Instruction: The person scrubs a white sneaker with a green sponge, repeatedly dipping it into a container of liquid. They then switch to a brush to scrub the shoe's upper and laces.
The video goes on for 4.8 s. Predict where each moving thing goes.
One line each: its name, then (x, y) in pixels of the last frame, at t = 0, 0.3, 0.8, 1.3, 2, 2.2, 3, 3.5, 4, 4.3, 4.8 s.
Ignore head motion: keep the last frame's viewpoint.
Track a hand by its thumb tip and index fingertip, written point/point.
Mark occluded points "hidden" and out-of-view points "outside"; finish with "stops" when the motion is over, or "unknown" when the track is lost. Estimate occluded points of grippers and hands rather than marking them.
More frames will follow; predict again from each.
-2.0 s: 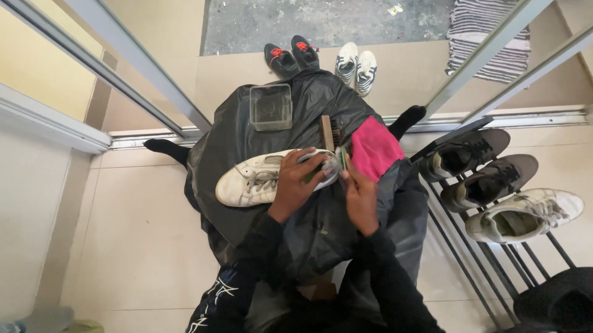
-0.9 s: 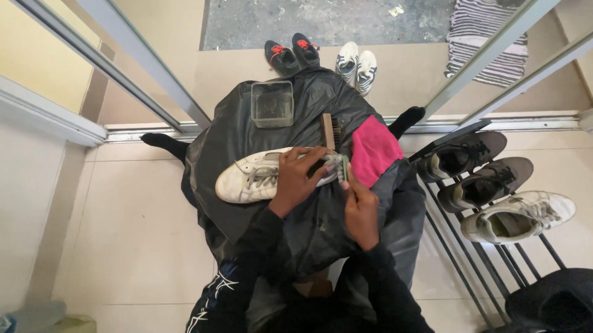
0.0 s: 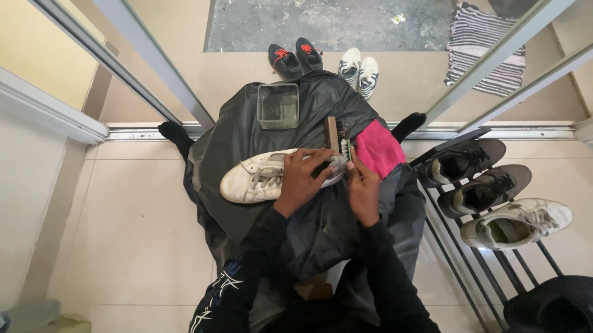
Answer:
green scrubbing brush: (347, 152) (348, 178) (348, 176) (349, 153) (346, 178) (345, 149) (348, 174) (334, 189) (348, 178) (351, 155) (350, 158)
right hand: (350, 162)/(350, 146) (349, 190)/(350, 174) (350, 186)/(351, 168) (352, 164)/(351, 149) (346, 188)/(350, 170) (348, 158)/(348, 143) (349, 188)/(351, 170) (337, 203)/(338, 187) (352, 188)/(355, 168) (353, 165)/(354, 148) (352, 170)/(352, 153)

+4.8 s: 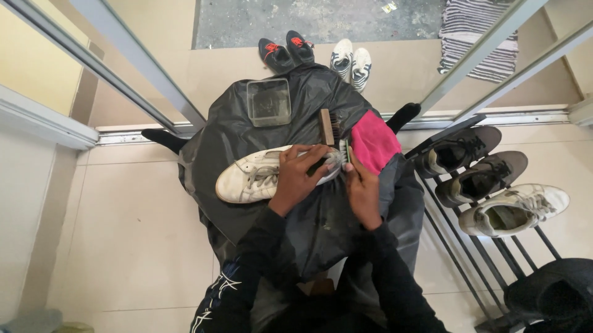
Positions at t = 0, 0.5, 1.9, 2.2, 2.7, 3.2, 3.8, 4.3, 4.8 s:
green scrubbing brush: (346, 154) (342, 145) (345, 165) (345, 161) (343, 170) (345, 164) (339, 126) (269, 102) (329, 103)
right hand: (348, 166)/(347, 148) (347, 155)/(346, 138) (346, 176)/(348, 157) (347, 174)/(348, 155) (345, 178)/(349, 158) (346, 175)/(348, 156) (344, 141)/(341, 118) (282, 103)/(278, 100) (339, 117)/(331, 93)

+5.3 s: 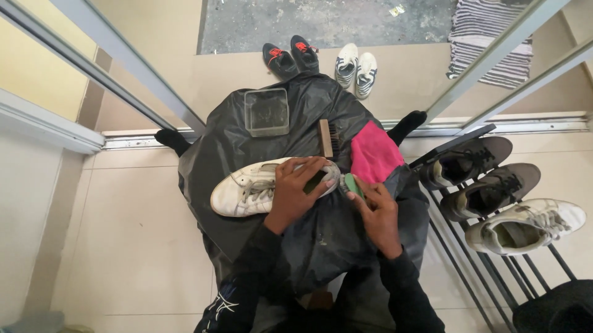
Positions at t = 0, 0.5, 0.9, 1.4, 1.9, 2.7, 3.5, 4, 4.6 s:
green scrubbing brush: (351, 186) (348, 187) (342, 185) (344, 177) (346, 175) (346, 176) (343, 166) (343, 169) (345, 180)
right hand: (350, 195)/(355, 179) (346, 192)/(347, 174) (343, 193)/(344, 177) (346, 184)/(348, 168) (348, 182)/(351, 167) (346, 182)/(349, 168) (345, 172)/(348, 156) (345, 176)/(347, 159) (342, 188)/(348, 170)

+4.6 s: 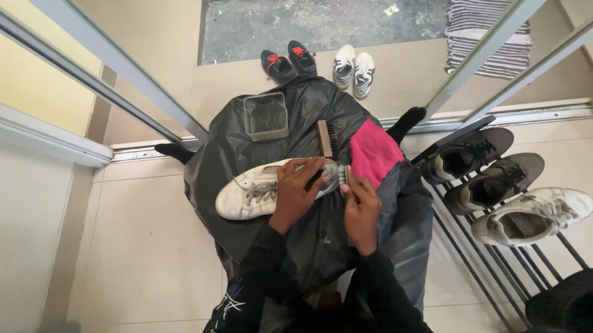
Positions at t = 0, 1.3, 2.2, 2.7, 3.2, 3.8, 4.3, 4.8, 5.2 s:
green scrubbing brush: (345, 177) (341, 186) (342, 183) (344, 175) (341, 161) (342, 161) (342, 162) (342, 164) (345, 182)
right hand: (343, 185)/(348, 167) (341, 209)/(343, 170) (342, 208)/(344, 170) (345, 199)/(345, 161) (343, 182)/(339, 146) (346, 183)/(343, 146) (345, 186)/(345, 147) (347, 189)/(342, 149) (347, 208)/(348, 172)

